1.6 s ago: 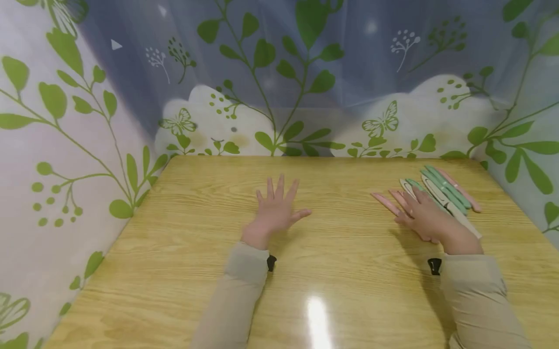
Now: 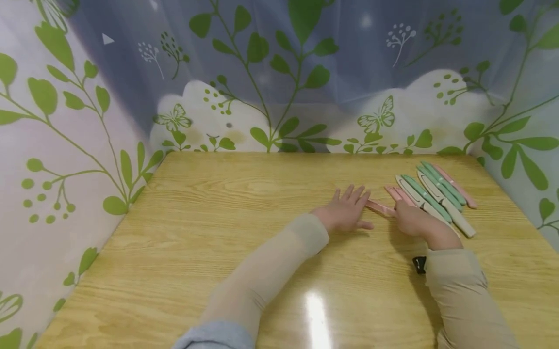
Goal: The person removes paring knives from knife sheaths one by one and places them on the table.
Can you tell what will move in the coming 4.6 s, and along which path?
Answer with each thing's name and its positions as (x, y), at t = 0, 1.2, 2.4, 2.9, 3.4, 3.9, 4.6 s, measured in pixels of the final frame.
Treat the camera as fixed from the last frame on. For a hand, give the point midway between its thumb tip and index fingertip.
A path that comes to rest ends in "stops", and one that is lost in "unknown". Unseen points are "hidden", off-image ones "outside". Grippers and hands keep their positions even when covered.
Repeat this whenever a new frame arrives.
pink paring knife: (390, 212) (357, 213) (345, 219) stops
pink knife sheath: (375, 206) (340, 212) (327, 219) stops
left hand: (367, 206) (338, 215) (324, 223) stops
right hand: (392, 212) (353, 213) (344, 221) stops

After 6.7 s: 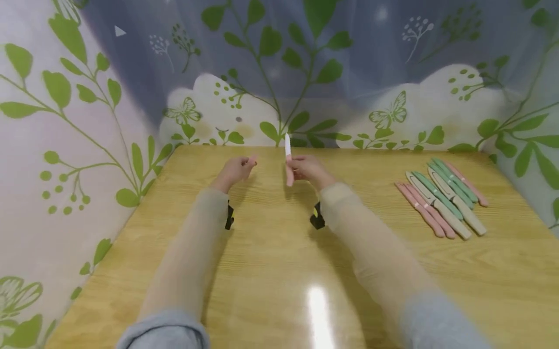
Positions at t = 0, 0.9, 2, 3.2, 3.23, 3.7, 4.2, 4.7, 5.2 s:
pink paring knife: (289, 161) (256, 177) stops
pink knife sheath: (251, 163) (246, 176) stops
pink paring knife: (425, 215) (425, 215) (425, 215) (425, 215) (425, 215) (424, 213) (420, 188) (363, 189) (349, 197)
pink knife sheath: (405, 194) (405, 194) (405, 194) (405, 194) (405, 194) (406, 198) (396, 184) (337, 194) (327, 209)
left hand: (258, 167) (244, 177) (244, 181) (245, 179) (245, 179) (244, 179) (243, 159) (297, 167) (328, 194)
right hand: (285, 167) (258, 182) (334, 154) (404, 216) (404, 216) (416, 219) (406, 201) (356, 202) (343, 213)

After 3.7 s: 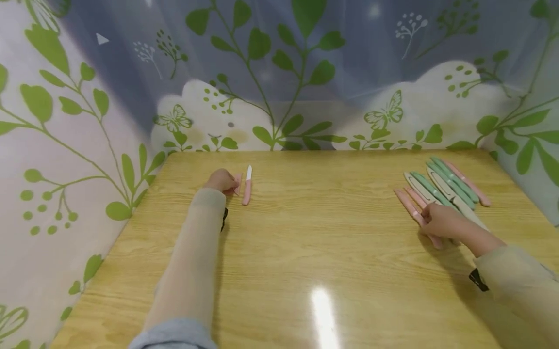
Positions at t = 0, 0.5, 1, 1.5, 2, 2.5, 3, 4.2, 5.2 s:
pink paring knife: (422, 223) (416, 197) (356, 203) (339, 215) (328, 216) (333, 219) (335, 224) stops
pink knife sheath: (404, 201) (394, 187) (333, 199) (322, 217) stops
left hand: (239, 184) (236, 165) (291, 173) (323, 200) (328, 210) (326, 226) (322, 226) stops
right hand: (416, 222) (405, 204) (353, 206) (339, 218) (333, 220) stops

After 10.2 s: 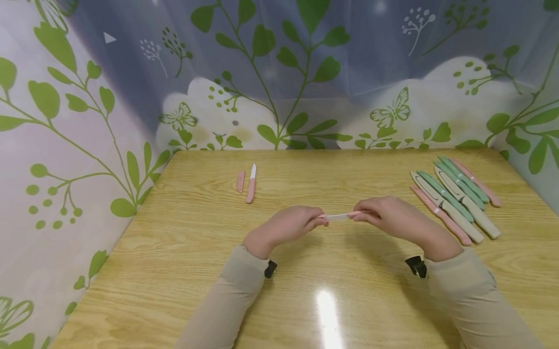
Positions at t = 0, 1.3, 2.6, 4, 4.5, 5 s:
pink paring knife: (352, 214) (355, 211) (292, 183) (277, 186) stops
pink knife sheath: (321, 217) (312, 212) (266, 184) hidden hidden hidden
left hand: (322, 222) (316, 216) (270, 172) (264, 179) (263, 176) (263, 174)
right hand: (349, 217) (356, 212) (292, 184) (279, 184) (280, 184) (315, 171)

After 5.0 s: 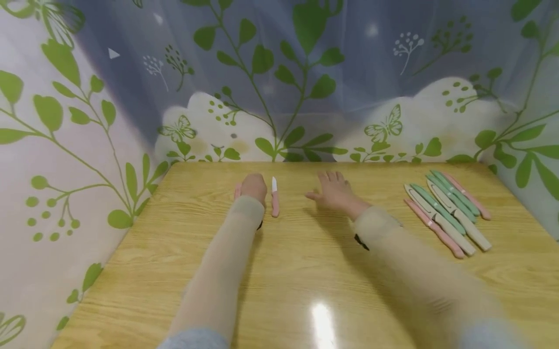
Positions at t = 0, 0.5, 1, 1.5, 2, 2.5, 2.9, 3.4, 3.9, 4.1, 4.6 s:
pink paring knife with sheath: (432, 226) (432, 226) (432, 226) (430, 233) (421, 220) (357, 212) (340, 227) (343, 225) (342, 229) stops
left hand: (261, 184) (261, 184) (260, 186) (261, 188) (268, 167) (316, 186) (329, 210) (334, 225) (332, 232) (329, 233) (327, 233)
right hand: (311, 182) (388, 205) (420, 230) (425, 232) (412, 221) (357, 215) (340, 226) (342, 224) (341, 225) stops

